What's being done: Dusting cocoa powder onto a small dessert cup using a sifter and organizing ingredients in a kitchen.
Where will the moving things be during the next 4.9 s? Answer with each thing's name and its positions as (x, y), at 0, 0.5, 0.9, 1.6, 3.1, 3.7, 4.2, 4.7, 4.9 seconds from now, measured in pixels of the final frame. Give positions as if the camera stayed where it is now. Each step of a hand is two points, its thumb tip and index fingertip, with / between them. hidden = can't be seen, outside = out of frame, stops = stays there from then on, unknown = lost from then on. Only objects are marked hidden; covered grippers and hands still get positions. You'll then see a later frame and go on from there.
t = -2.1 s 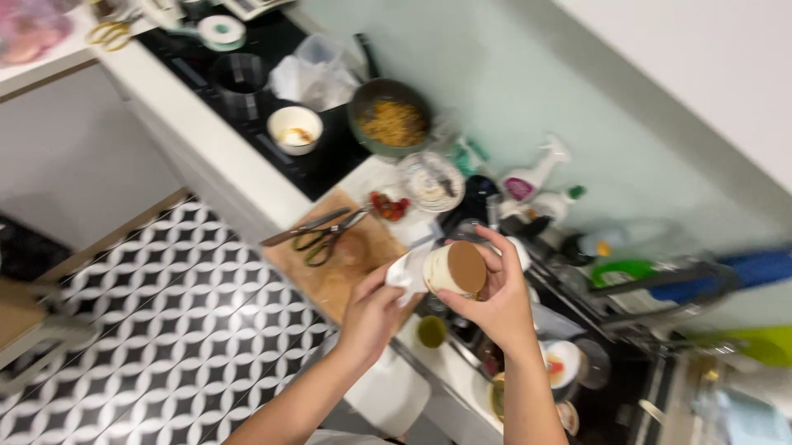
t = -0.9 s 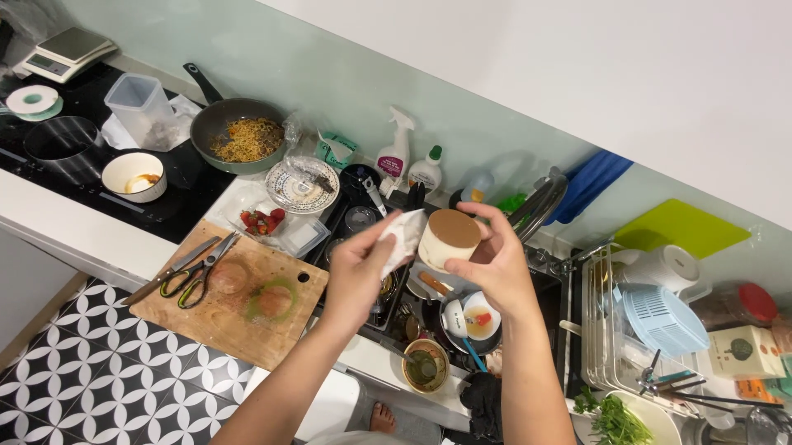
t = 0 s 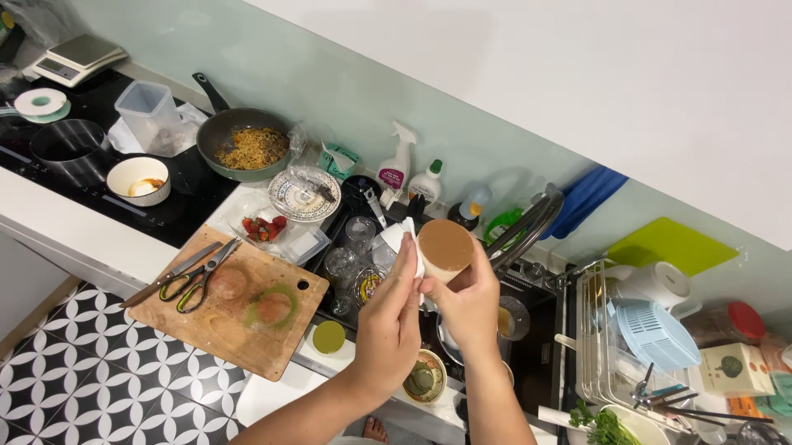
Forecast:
cocoa-topped dessert cup: (444, 250) (429, 247) (429, 246) (433, 255) (415, 319) (375, 357) (368, 364) stops
white paper tissue: (413, 251) (402, 250) (400, 248) (404, 251) (314, 294) (241, 375) (260, 410) (329, 401) hidden
white trash bin lid: (278, 396) (278, 396) (278, 396) (278, 396) (278, 396) (278, 396) (301, 396) (299, 437) (319, 413)
left hand: (417, 285)/(412, 239) (410, 277)/(397, 232) (403, 272)/(396, 231) (411, 278)/(403, 237) (294, 303)/(303, 285) (229, 370)/(242, 363) (254, 409)/(261, 401) (328, 412)/(327, 406) (346, 439)/(337, 442)
right hand: (425, 284)/(449, 231) (428, 276)/(445, 230) (427, 282)/(451, 227) (415, 283)/(443, 227) (400, 343)/(433, 298) (356, 374)/(390, 361) (324, 426)/(358, 391) outside/(331, 444) (373, 438)/(379, 426)

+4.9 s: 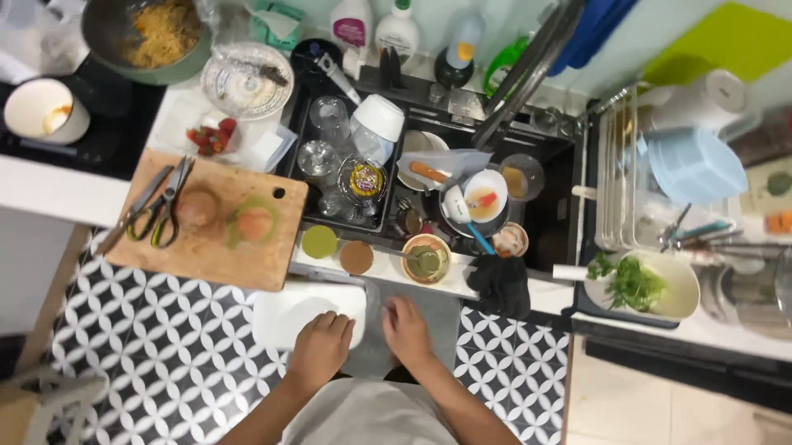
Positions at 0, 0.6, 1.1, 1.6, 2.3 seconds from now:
white trash bin lid: (309, 315) (271, 333) hidden hidden hidden

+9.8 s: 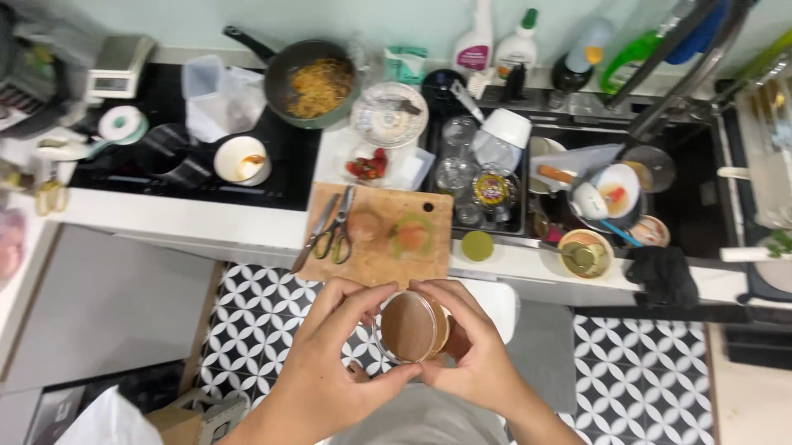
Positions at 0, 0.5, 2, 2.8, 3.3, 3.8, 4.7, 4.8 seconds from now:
cocoa-topped dessert cup: (418, 326) (305, 380) (282, 405) (271, 409) (266, 420) (267, 423) (144, 392) (91, 407)
clear plastic cup lid: (407, 326) (304, 379) (279, 404) (266, 407) (261, 419) (265, 421) (135, 390) (78, 403)
left hand: (414, 374)/(396, 290) (304, 439)/(280, 342) outside/(261, 367) outside/(252, 365) outside/(252, 369) outside/(249, 382) (165, 439)/(72, 387) outside
right hand: (413, 372)/(420, 285) (326, 422)/(311, 325) outside/(284, 347) outside/(268, 353) (288, 432)/(265, 367) (290, 432)/(264, 376) (146, 365)/(129, 333) (91, 374)/(77, 343)

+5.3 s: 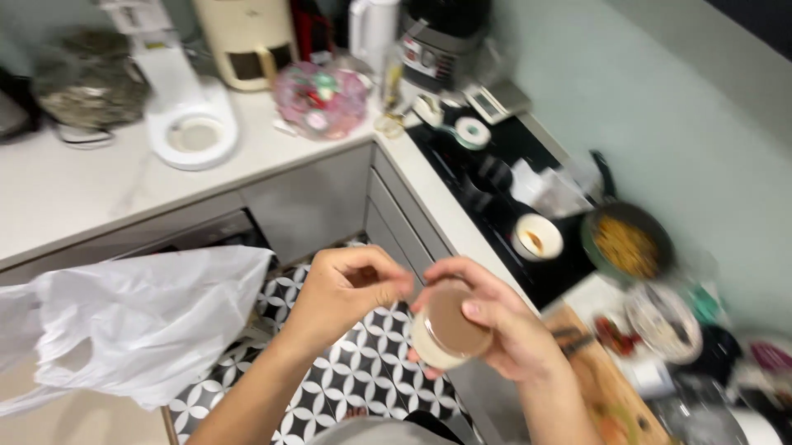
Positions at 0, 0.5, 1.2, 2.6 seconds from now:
cocoa-topped dessert cup: (450, 326) (438, 172) (518, 108) (516, 68)
clear plastic cup lid: (458, 320) (442, 172) (522, 109) (518, 68)
white tape dispenser: (428, 110) (428, 110) (428, 110) (426, 139)
left hand: (403, 291)/(403, 281) (335, 149)/(336, 171) (415, 100)/(407, 108) (426, 115)/(424, 117)
right hand: (469, 301)/(430, 276) (448, 155)/(438, 147) (531, 99)/(538, 101) (526, 65)/(529, 61)

